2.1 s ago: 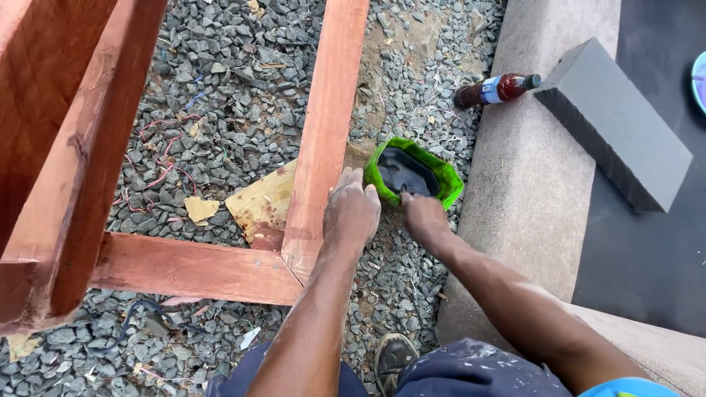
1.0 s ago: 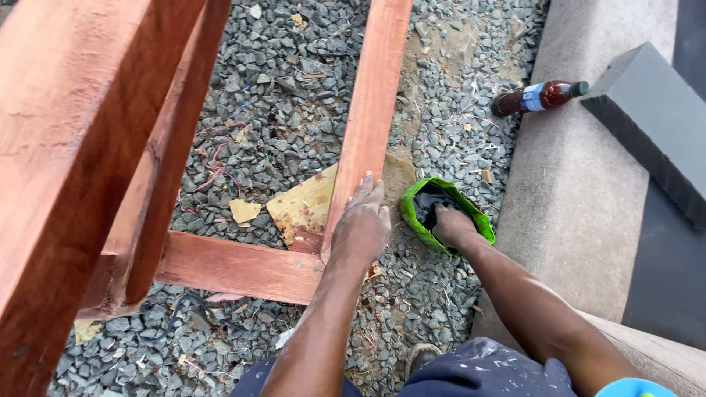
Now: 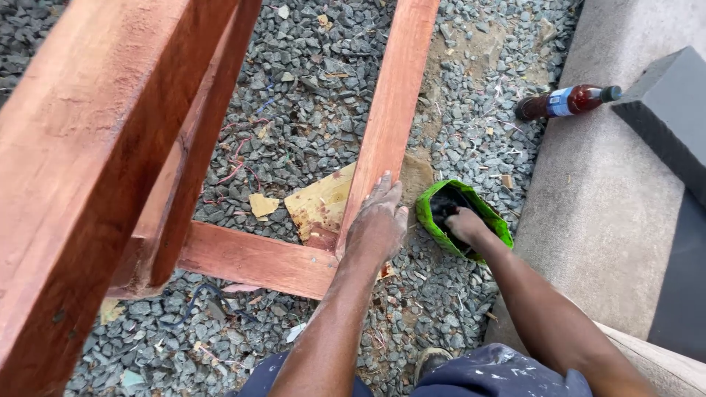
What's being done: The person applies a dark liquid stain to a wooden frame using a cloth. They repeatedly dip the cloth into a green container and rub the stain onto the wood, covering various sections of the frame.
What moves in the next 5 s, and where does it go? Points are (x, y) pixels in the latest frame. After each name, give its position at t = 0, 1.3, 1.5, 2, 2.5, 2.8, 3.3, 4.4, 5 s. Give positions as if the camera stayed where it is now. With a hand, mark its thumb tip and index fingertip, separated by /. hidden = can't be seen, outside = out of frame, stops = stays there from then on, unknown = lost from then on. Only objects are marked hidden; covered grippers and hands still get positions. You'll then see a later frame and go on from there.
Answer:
dark stain-soaked cloth: (443, 210) (446, 207) (443, 211) (441, 207) (447, 208) (465, 207) (467, 197) (247, 116) (248, 101)
reddish wooden frame: (160, 154) (168, 146) (165, 145) (161, 143) (158, 114) (158, 91) (153, 92) (175, 79) (175, 95)
left hand: (404, 211)/(398, 185) (407, 210)/(400, 186) (407, 210)/(400, 187) (407, 210)/(400, 186) (384, 202)/(370, 181) (318, 236)/(293, 229) (287, 266)/(259, 257) (290, 287)/(250, 262) (287, 296)/(246, 253)
right hand: (445, 231)/(446, 226) (443, 222)/(448, 210) (440, 222)/(445, 210) (438, 211)/(442, 210) (453, 223)/(457, 196) (464, 226)/(463, 198) (463, 217)/(465, 192) (236, 129)/(238, 120) (251, 113)/(230, 108)

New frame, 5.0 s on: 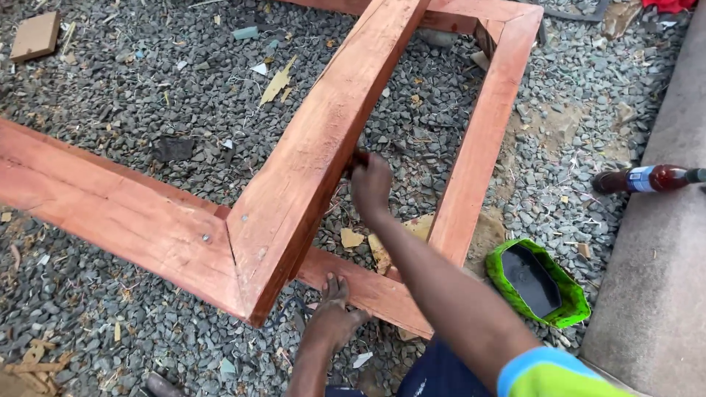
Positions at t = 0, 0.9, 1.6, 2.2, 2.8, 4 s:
dark stain-soaked cloth: (359, 161) (373, 120) (326, 251) (311, 277) (334, 261) (330, 280)
reddish wooden frame: (314, 154) (316, 148) (322, 140) (334, 135) (338, 131) (334, 120)
left hand: (368, 311)/(339, 273) (368, 314)/(338, 274) (356, 318)/(352, 310) (359, 312)/(354, 302) (356, 312)/(351, 294) (295, 276)/(308, 275)
right hand: (359, 169)/(346, 164) (365, 139)/(363, 119) (320, 257)/(318, 248) (296, 290)/(295, 272) (329, 268)/(324, 258) (326, 269)/(326, 268)

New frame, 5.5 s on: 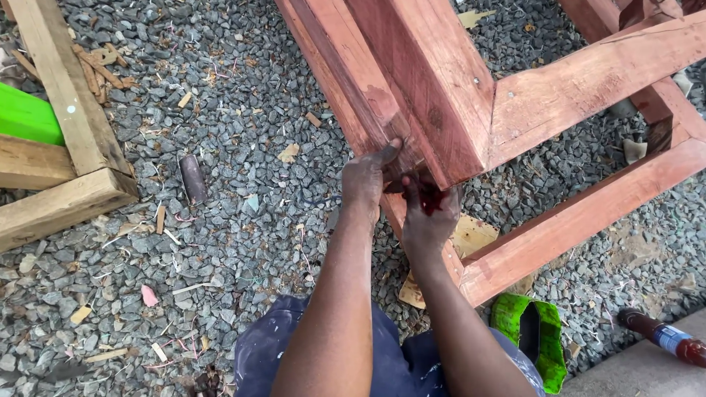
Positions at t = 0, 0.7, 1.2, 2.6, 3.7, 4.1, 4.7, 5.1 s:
dark stain-soaked cloth: (425, 195) (416, 183) (413, 192) (569, 311) (549, 318) (512, 328) (515, 326) (519, 336)
reddish wooden frame: (557, 94) (557, 89) (553, 91) (461, 120) (468, 120) (461, 125) (441, 123) (446, 122)
left hand: (394, 144)/(389, 156) (395, 141)/(392, 154) (394, 140)/(393, 158) (460, 257)/(456, 263) (517, 282)/(517, 276) (519, 310)/(523, 290) (491, 300)/(495, 282) (492, 302)/(494, 283)
right hand: (412, 183)/(432, 180) (404, 178)/(415, 178) (398, 186)/(405, 183) (559, 300)/(568, 296) (546, 314)/(545, 302) (513, 329)/(517, 330) (516, 331)/(515, 333) (519, 325)/(522, 323)

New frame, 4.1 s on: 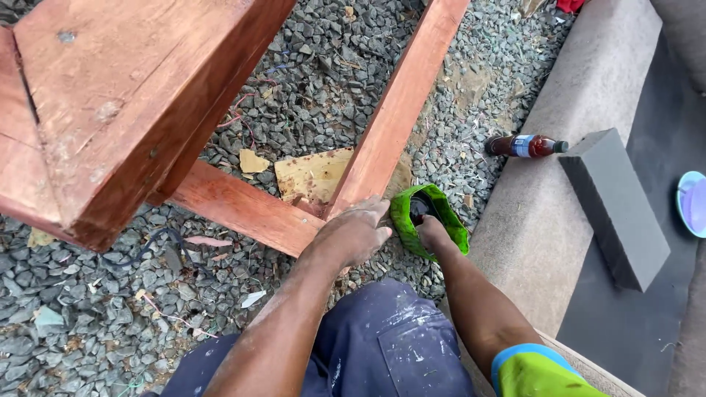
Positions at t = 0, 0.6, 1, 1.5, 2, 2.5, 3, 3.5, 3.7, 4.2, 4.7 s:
dark stain-soaked cloth: (419, 215) (418, 215) (423, 224) (419, 212) (418, 206) (424, 217) (443, 224) (337, 173) (240, 212) (189, 211) (163, 202)
reddish wooden frame: (204, 72) (193, 78) (199, 73) (202, 67) (199, 63) (207, 41) (231, 16) outside outside outside outside
left hand: (389, 230)/(388, 203) (369, 229)/(368, 205) (371, 229)/(368, 206) (373, 230)/(368, 205) (371, 228)/(366, 204) (371, 224)/(368, 204) (364, 211)/(362, 196) (233, 183)/(234, 181) (78, 217)/(128, 200) (58, 158)/(110, 169) (29, 160)/(95, 172)
right hand: (420, 217)/(424, 213) (420, 220)/(422, 220) (418, 215)/(420, 212) (417, 213)/(416, 222) (417, 208)/(414, 217) (424, 230)/(424, 220) (439, 210)/(439, 207) (335, 167)/(331, 154) (220, 224)/(229, 197) (179, 212)/(180, 209) (139, 204)/(142, 201)

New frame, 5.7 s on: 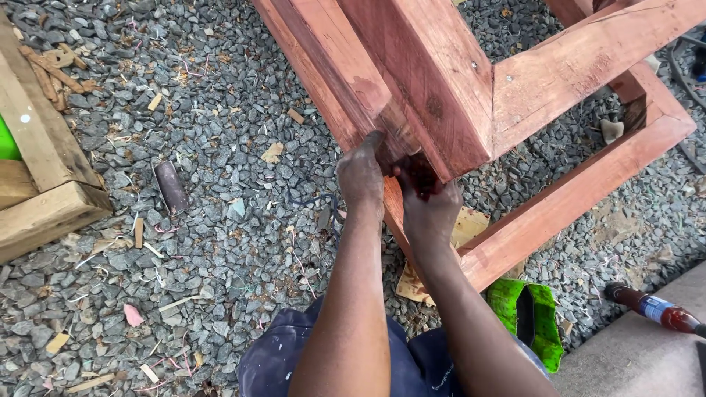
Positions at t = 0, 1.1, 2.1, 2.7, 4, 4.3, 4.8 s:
dark stain-soaked cloth: (418, 175) (411, 185) (430, 174) (430, 161) (442, 159) (442, 159) (442, 167)
reddish wooden frame: (557, 77) (548, 82) (532, 88) (470, 86) (439, 91) (453, 89) (447, 90)
left hand: (387, 126)/(392, 144) (389, 131)/(386, 151) (386, 134)/(391, 149) (363, 145)/(362, 152) (355, 153)/(368, 149) (365, 148)/(373, 152) (358, 149)/(361, 154)
right hand: (401, 177)/(422, 177) (396, 180)/(416, 176) (413, 173)/(431, 165) (403, 157)/(414, 146) (415, 148)/(435, 141) (414, 148)/(427, 139) (419, 159)/(437, 153)

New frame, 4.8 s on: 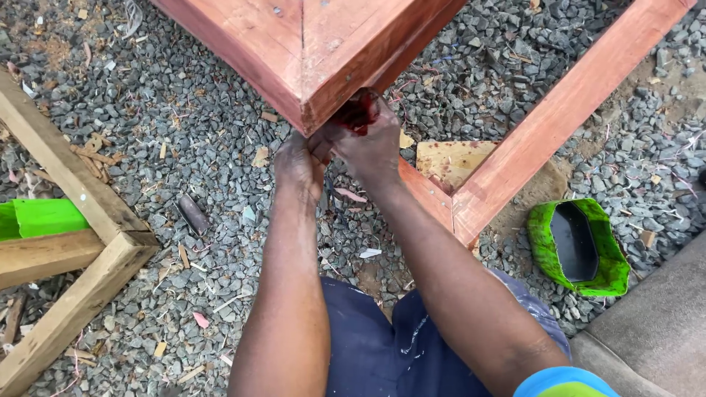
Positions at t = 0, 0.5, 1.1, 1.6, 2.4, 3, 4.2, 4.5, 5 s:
dark stain-soaked cloth: (354, 114) (398, 125) (412, 85) (369, 116) (361, 113) (362, 144) (363, 149) (364, 150) (386, 125)
reddish wooden frame: (370, 28) (380, 16) outside outside outside outside outside outside outside
left hand: (308, 125)/(313, 129) (308, 112)/(320, 115) (277, 87)/(308, 109) (277, 95)/(306, 123) (273, 95)/(299, 124) (278, 88)/(309, 118) (275, 86)/(310, 119) (290, 89)/(321, 118) (274, 92)/(311, 97)
right hand: (326, 115)/(342, 102) (390, 142)/(386, 131) (362, 134)/(359, 118) (365, 120)/(368, 90) (364, 117)/(369, 94) (350, 148)/(357, 135) (362, 142)/(358, 144) (359, 141)/(362, 141) (380, 109)/(384, 109)

